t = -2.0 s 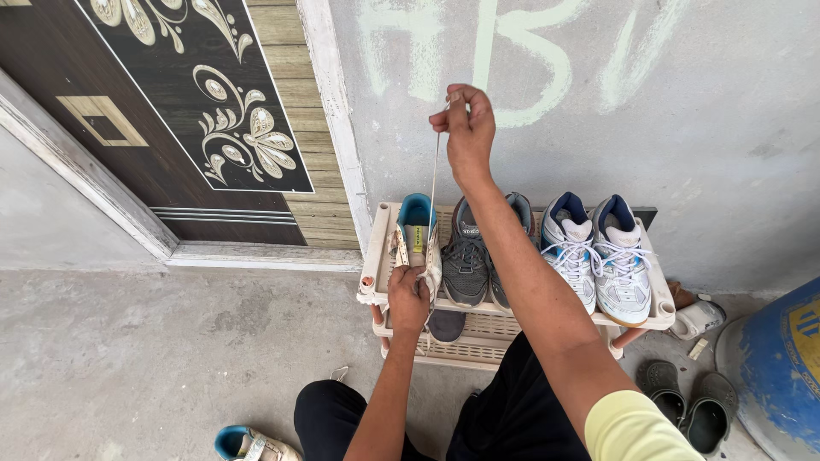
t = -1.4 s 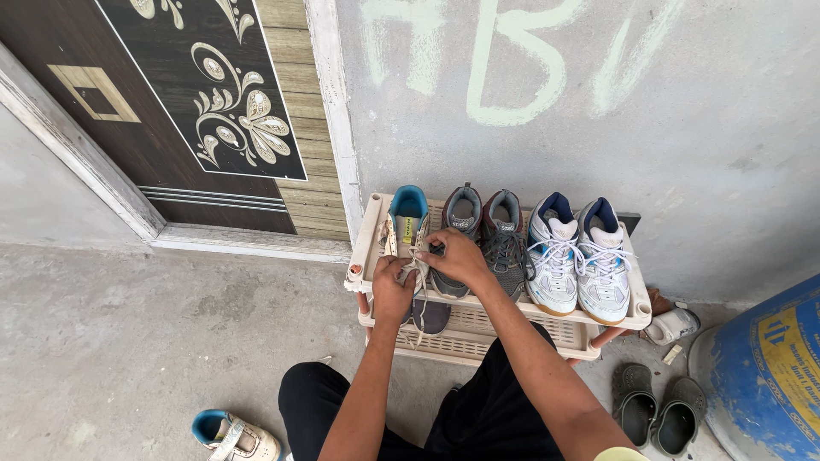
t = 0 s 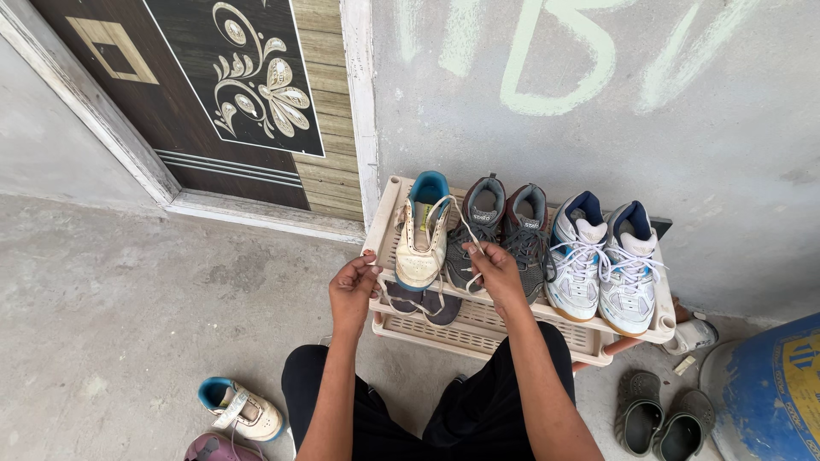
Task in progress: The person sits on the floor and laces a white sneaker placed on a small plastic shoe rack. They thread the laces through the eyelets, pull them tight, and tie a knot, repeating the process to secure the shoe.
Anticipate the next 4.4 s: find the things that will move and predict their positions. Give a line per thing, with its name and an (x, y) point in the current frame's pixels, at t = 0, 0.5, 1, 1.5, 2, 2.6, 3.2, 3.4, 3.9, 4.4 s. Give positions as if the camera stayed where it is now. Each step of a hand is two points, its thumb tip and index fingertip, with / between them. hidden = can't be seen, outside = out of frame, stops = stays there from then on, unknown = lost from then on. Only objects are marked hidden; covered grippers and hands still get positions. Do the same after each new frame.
off-white shoelace: (429, 237) (421, 258) (436, 234) (416, 258) stops
left hand: (376, 269)/(375, 258) (293, 165)/(283, 160) (405, 197)/(403, 190) (406, 265)/(404, 261) (378, 248)/(380, 237) (408, 262)/(409, 255) (409, 265)/(406, 260) (410, 264)/(407, 262) (413, 264)/(409, 264) (417, 263)/(409, 266)
right hand: (471, 249)/(463, 250) (497, 259)/(490, 254) (498, 245)/(500, 234) (414, 271)/(410, 254) (438, 265)/(439, 265) (436, 249)/(432, 244) (433, 254)/(424, 239) (436, 259)/(422, 242) stops

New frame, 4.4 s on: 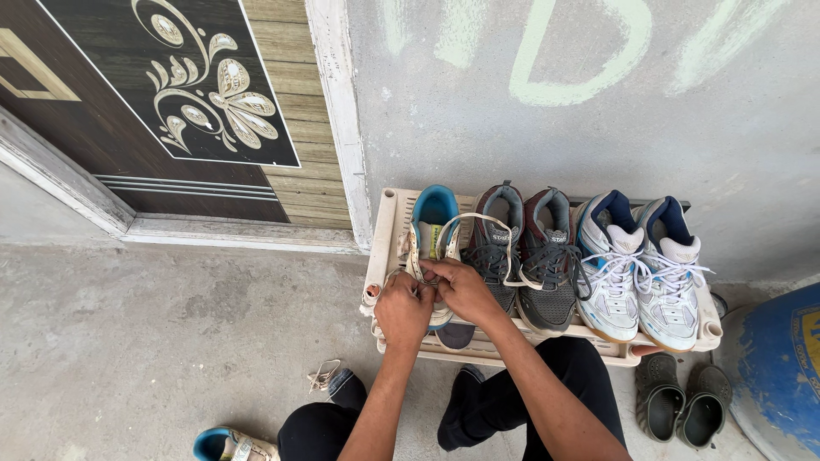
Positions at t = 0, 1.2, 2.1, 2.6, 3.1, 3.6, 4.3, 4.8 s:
off-white shoelace: (423, 282) (416, 275) (424, 267) (418, 271) (443, 233) (425, 267) (454, 231) (423, 268)
left hand: (424, 285)/(415, 289) (411, 287)/(406, 272) (402, 274)/(412, 264) (403, 272)/(408, 263) (405, 273)/(410, 264) (409, 274)/(415, 260) stops
right hand: (441, 283)/(421, 262) (426, 280)/(417, 269) (439, 258)/(429, 248) (421, 277)/(423, 272) (482, 174)/(482, 171) (424, 275)/(421, 266) (492, 161)/(494, 145) (426, 276)/(426, 269)

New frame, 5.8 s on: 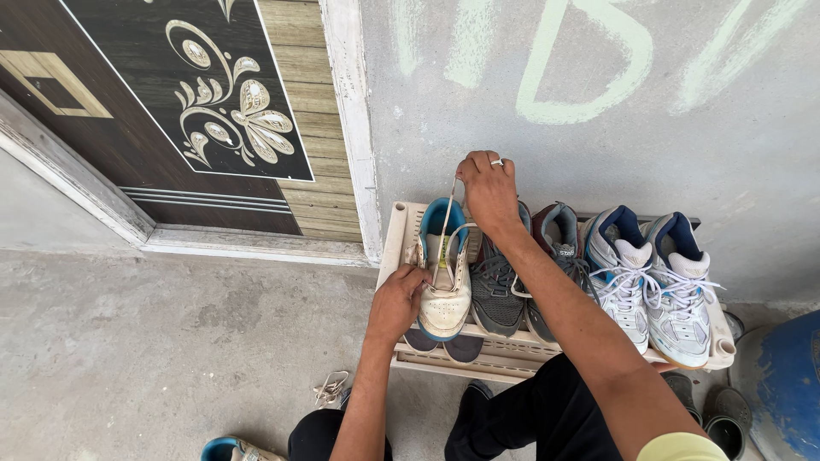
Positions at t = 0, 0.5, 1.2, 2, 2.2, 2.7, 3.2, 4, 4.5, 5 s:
off-white shoelace: (443, 237) (445, 233) (441, 268) (446, 265) (441, 260) (440, 263) (440, 256) (455, 309) (510, 432) (652, 287)
left hand: (420, 286)/(428, 278) (426, 289)/(431, 279) (435, 299)/(428, 277) (442, 297)/(426, 280) (442, 298)/(426, 278) (443, 297)/(426, 280) (441, 302)/(428, 279) (442, 299)/(428, 272) (468, 365)/(450, 330) (599, 327)/(586, 278)
right hand: (463, 175)/(462, 172) (463, 163)/(463, 161) (457, 296)/(447, 288) (460, 292)/(457, 284) (444, 277)/(448, 268) (443, 276)/(445, 273) (432, 271)/(443, 268) (448, 331)/(436, 326) outside (724, 295)/(680, 224)

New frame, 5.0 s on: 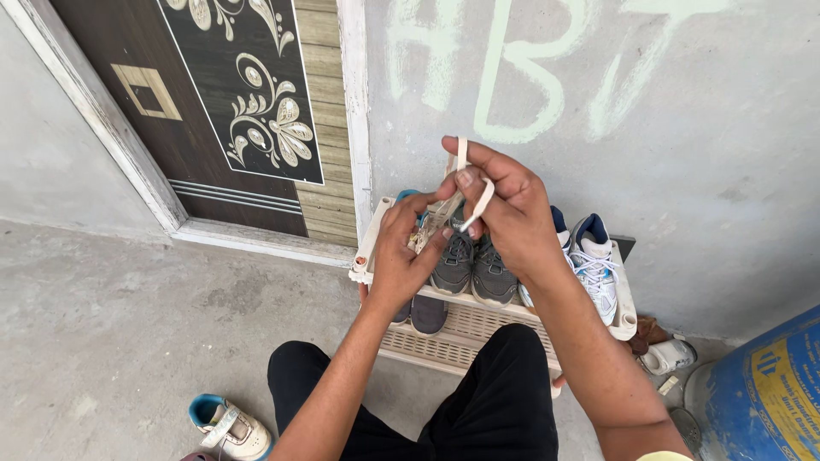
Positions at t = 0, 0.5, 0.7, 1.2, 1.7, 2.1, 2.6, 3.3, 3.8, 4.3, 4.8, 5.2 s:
off-white shoelace: (455, 195) (425, 119) (416, 116) (400, 136) (417, 172) (383, 206) (392, 179) (392, 250) stops
white sneaker with teal lining: (410, 241) (410, 241) (410, 241) (410, 241) (410, 241) (410, 241) (391, 244) (388, 236) (391, 241) stops
left hand: (444, 234)/(435, 202) outside outside outside unknown
right hand: (462, 178)/(448, 149) (423, 23)/(416, 37) (413, 35)/(405, 48) (416, 20)/(405, 26) (416, 198)/(412, 188) (406, 249)/(405, 241) (396, 253)/(403, 249) (398, 267)/(398, 259) (396, 276)/(397, 271) (392, 275)/(395, 270) (395, 283)/(399, 267) (403, 259)/(403, 253)

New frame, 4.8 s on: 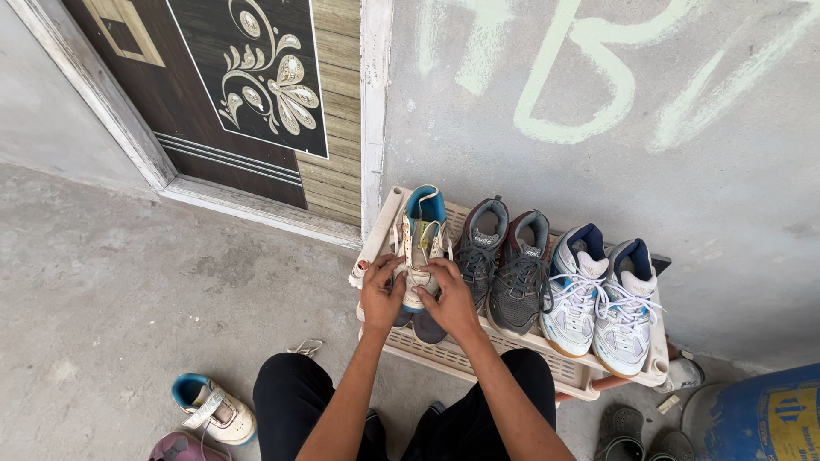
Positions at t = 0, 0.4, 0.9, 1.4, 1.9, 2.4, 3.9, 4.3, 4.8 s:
off-white shoelace: (418, 259) (422, 253) (424, 247) (418, 235) (426, 274) (471, 277) (436, 314) (425, 300) (481, 346)
left hand: (404, 276)/(403, 258) (404, 279)/(415, 261) (405, 285)/(425, 269) (404, 286)/(423, 269) (410, 277)/(408, 252) (448, 296)/(449, 273) (436, 278)/(440, 266) (424, 272)/(426, 265) (412, 271)/(414, 267)
right hand: (420, 291)/(426, 271) (431, 262)/(431, 254) (426, 258)/(429, 256) (419, 226)/(421, 225) (427, 281)/(425, 278) (506, 288)/(494, 277) (470, 271)/(472, 250) (430, 314)/(423, 309) outside

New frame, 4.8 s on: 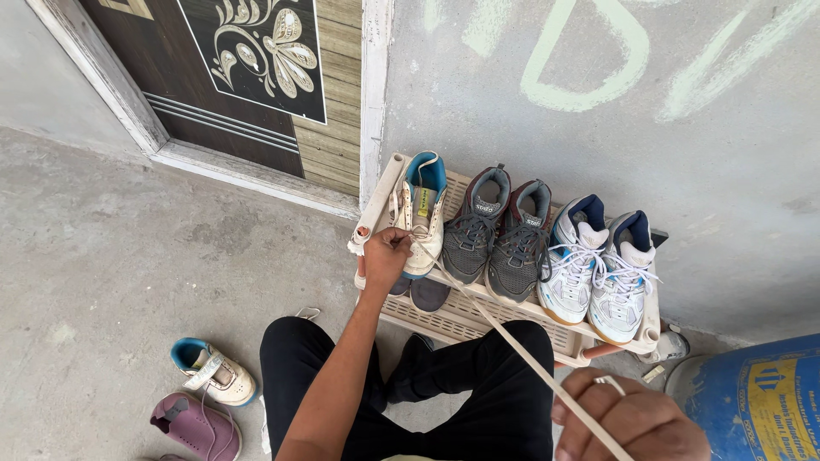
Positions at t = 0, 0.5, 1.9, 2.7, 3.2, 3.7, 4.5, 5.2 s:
off-white shoelace: (480, 310) (436, 290) (416, 249) stops
left hand: (410, 239)/(411, 234) (403, 250)/(403, 232) (404, 227)/(404, 224) (402, 229)/(407, 218) (404, 229)/(405, 218) (402, 232)/(401, 218) (405, 233)/(403, 230) (405, 236)/(404, 225)
right hand: outside/(615, 459) (495, 220)/(490, 210) (417, 229)/(414, 218) (416, 232)/(413, 219) (418, 233)/(414, 223) stops

